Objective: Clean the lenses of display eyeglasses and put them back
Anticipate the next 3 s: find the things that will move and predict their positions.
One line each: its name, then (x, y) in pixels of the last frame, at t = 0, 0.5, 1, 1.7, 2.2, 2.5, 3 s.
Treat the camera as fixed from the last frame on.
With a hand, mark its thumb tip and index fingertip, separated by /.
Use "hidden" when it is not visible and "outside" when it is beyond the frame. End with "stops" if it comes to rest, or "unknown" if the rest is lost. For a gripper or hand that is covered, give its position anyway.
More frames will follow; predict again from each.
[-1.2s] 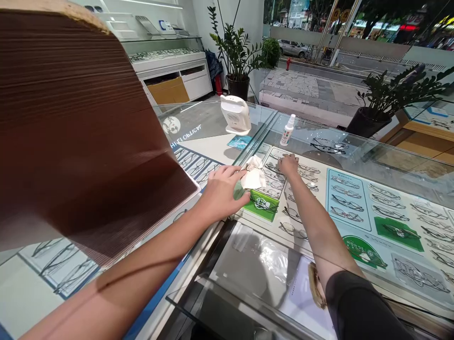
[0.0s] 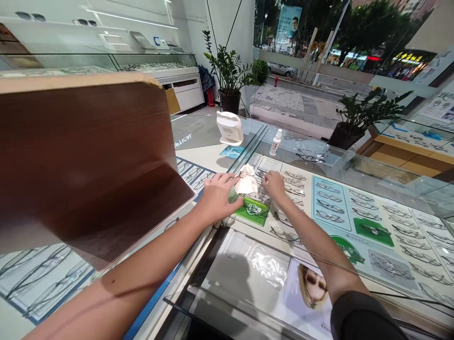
black-framed eyeglasses: (310, 157) (310, 157) (310, 157) (311, 163) (283, 308) (272, 239) (269, 185)
right hand: (263, 180)/(263, 184) (279, 284)/(315, 303) (317, 156)/(317, 156) (318, 169)/(316, 170) (302, 311)/(299, 316) (284, 240)/(281, 242) (279, 183)/(275, 182)

